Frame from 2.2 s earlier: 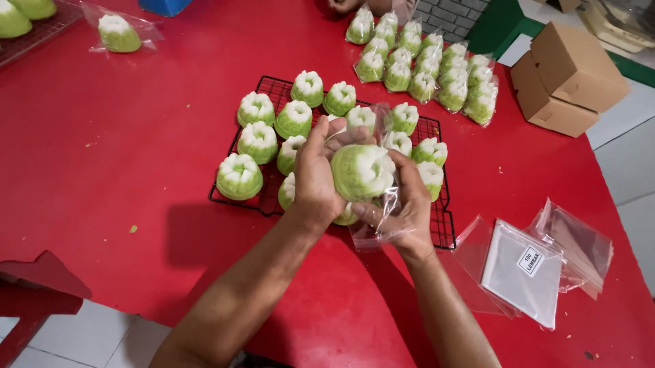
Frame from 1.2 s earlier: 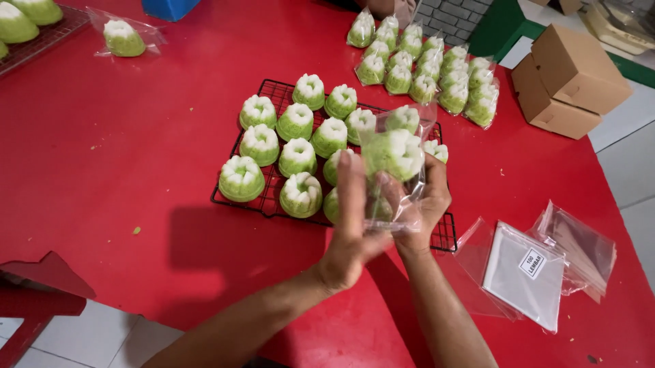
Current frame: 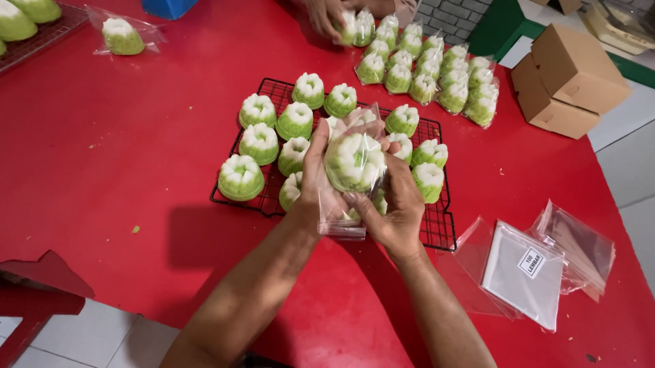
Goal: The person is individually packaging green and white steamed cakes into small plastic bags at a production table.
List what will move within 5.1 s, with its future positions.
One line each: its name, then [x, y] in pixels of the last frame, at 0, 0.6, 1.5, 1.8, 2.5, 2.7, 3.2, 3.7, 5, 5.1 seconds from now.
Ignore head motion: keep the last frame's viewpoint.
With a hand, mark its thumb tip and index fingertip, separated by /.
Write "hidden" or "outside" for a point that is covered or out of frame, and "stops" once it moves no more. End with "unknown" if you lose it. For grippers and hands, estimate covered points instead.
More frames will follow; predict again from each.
green and white cake in clear bag: [355, 162] [358, 157] [347, 127] [243, 79] [222, 69] stops
clear plastic bag: [473, 266] [473, 266] [473, 266] [473, 266] [473, 266] [473, 266] [473, 266] [475, 268] [466, 237] [467, 231]
labelled pack of plastic bags: [524, 274] [524, 274] [524, 274] [524, 274] [524, 274] [524, 274] [526, 267] [527, 276] [546, 279] [546, 279]
left hand: [321, 110]/[375, 119] [324, 114]/[377, 127] [377, 122]/[350, 124] [255, 72]/[256, 75] [234, 66]/[212, 73] [232, 65]/[193, 58] [324, 76]/[317, 62] [476, 279]/[482, 264] [437, 251]/[437, 254] [425, 237]/[427, 239]
right hand: [348, 192]/[375, 154] [354, 179]/[386, 144] [344, 155]/[371, 127] [408, 167]/[426, 145] [504, 260]/[512, 255] [507, 261]/[516, 257] [495, 259]/[536, 248] [503, 274]/[504, 264] [504, 237]/[511, 216] [499, 239]/[502, 223]

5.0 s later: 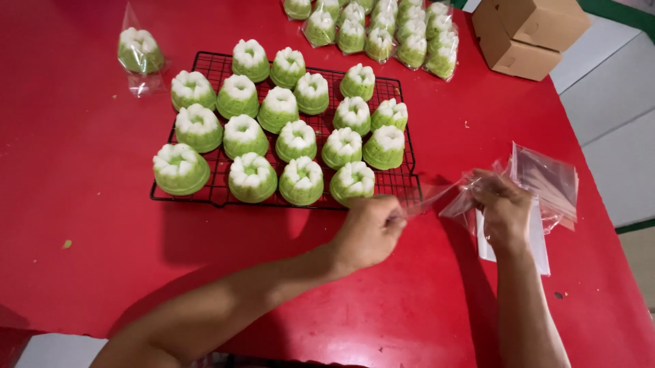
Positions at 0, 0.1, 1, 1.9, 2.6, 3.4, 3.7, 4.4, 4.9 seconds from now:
clear plastic bag: [427, 201] [425, 196] [366, 112] [364, 96] [351, 154] [389, 171] [388, 172] [378, 208] [374, 123]
clear plastic bag: [466, 196] [458, 199] [456, 162] [441, 141] [436, 146] [425, 160] stops
left hand: [402, 219]/[402, 221] [386, 207]/[389, 208] [304, 142]/[306, 143] [299, 135]/[300, 135] [326, 159]/[326, 156] [376, 180]/[342, 198] [364, 175]/[336, 193] [375, 209]/[359, 234] [349, 94]/[343, 127]
right hand: [470, 193]/[475, 171] [467, 195]/[469, 179] [455, 153]/[454, 142] [432, 147]/[440, 132] [385, 146]/[379, 99] [456, 173]/[491, 137] [438, 196]/[436, 201] [427, 162]/[419, 157] [392, 258]/[395, 228]

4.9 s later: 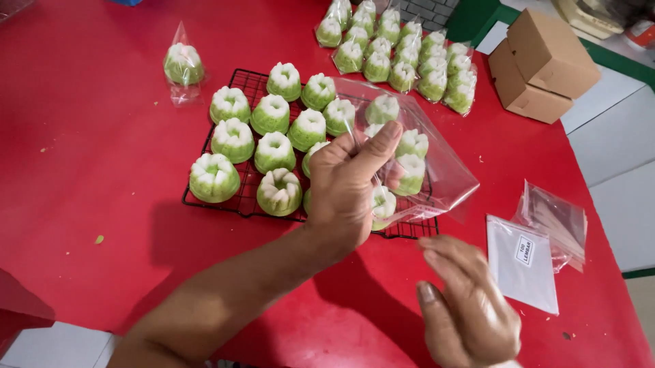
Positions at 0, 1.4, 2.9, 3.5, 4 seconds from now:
green and white steamed cake: [379, 206] [379, 206] [377, 205] [399, 242] [395, 244]
clear plastic bag: [409, 153] [365, 182] [313, 191] [312, 197] [315, 197]
left hand: [395, 127]/[385, 155] [349, 128]/[345, 122] [291, 149]/[290, 121] [298, 173]/[292, 100] [316, 184]/[296, 95]
right hand: [422, 282]/[427, 253] [363, 226]/[378, 206] [365, 219]/[389, 192] [413, 272]/[406, 222] [408, 277]/[407, 219]

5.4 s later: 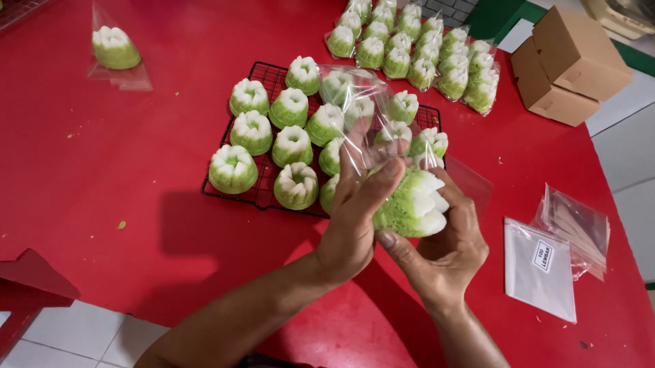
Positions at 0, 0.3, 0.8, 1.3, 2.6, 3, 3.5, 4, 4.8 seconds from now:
green and white steamed cake: [409, 203] [419, 183] [416, 171] [424, 165] [424, 154] [434, 147] [429, 147] [423, 148] [419, 151]
clear plastic bag: [368, 128] [380, 138] [387, 127] [411, 125] [417, 123] [424, 130] [422, 130] [418, 135] [416, 143]
left hand: [397, 169]/[373, 118] [416, 219]/[355, 126] [384, 192]/[386, 186] [398, 184]/[394, 185] [425, 180]/[428, 168] [408, 189]/[424, 166] [415, 180]/[424, 167] [415, 188]/[424, 181] [422, 209]/[419, 204]
right hand: [383, 232]/[436, 180] [410, 208]/[442, 176] [401, 188]/[433, 173] [401, 181]/[448, 169] [411, 172]/[457, 150] [429, 167]/[466, 150] [431, 174]/[439, 167] [421, 169]/[454, 146] [411, 173]/[432, 150]

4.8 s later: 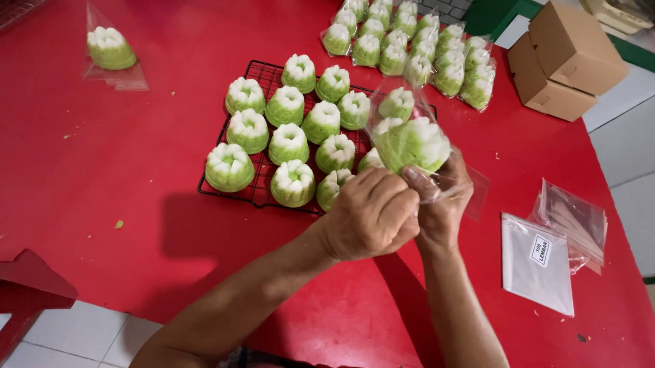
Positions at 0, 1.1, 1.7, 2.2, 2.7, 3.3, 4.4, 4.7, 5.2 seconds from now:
green and white steamed cake: [412, 146] [418, 149] [405, 146] [389, 164] [400, 164] [388, 158] [402, 155] [400, 157] [400, 143]
clear plastic bag: [409, 138] [418, 149] [416, 155] [400, 178] [405, 184] [397, 174] [410, 170] [408, 169] [403, 156]
left hand: [415, 203]/[412, 199] [422, 212]/[416, 214] [425, 236]/[420, 234] [370, 119]/[375, 125] [411, 131]/[413, 132] [360, 117]/[386, 120] [380, 117]/[407, 121] [367, 120]/[384, 125] [378, 102]/[399, 120]
right hand: [405, 168]/[426, 145] [398, 165]/[425, 150] [389, 170]/[424, 144] [380, 195]/[405, 146] [374, 195]/[412, 151] [374, 180]/[415, 132] [377, 187]/[420, 138] [375, 181]/[424, 142] [374, 162]/[417, 128]

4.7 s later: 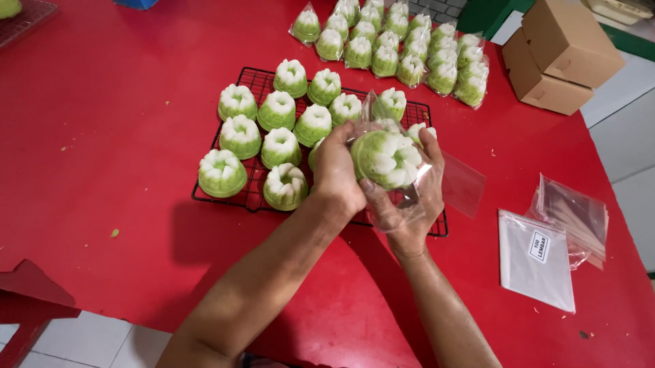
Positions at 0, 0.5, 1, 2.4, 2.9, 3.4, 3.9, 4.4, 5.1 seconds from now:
green and white steamed cake: [386, 157] [384, 144] [319, 100] [175, 40] [179, 67] [174, 59] stops
clear plastic bag: [392, 169] [385, 156] [316, 108] [174, 41] [180, 67] [177, 60] stops
clear plastic bag: [463, 185] [463, 185] [463, 185] [463, 185] [463, 185] [472, 177] [459, 202] [438, 208] [454, 211]
left hand: [354, 121]/[372, 126] [361, 104]/[384, 121] [326, 70]/[320, 79] [163, 13]/[165, 20] [178, 49]/[170, 62] [184, 28]/[175, 24] [431, 206]/[430, 200] [443, 216]/[426, 223] [421, 215]/[404, 220]
right hand: [362, 182]/[409, 142] [361, 163]/[403, 128] [341, 135]/[359, 94] [414, 115]/[411, 106] [474, 174]/[485, 166] [496, 188]/[492, 185] [477, 222]/[474, 219] [512, 239]/[552, 215] [463, 238]/[465, 227]

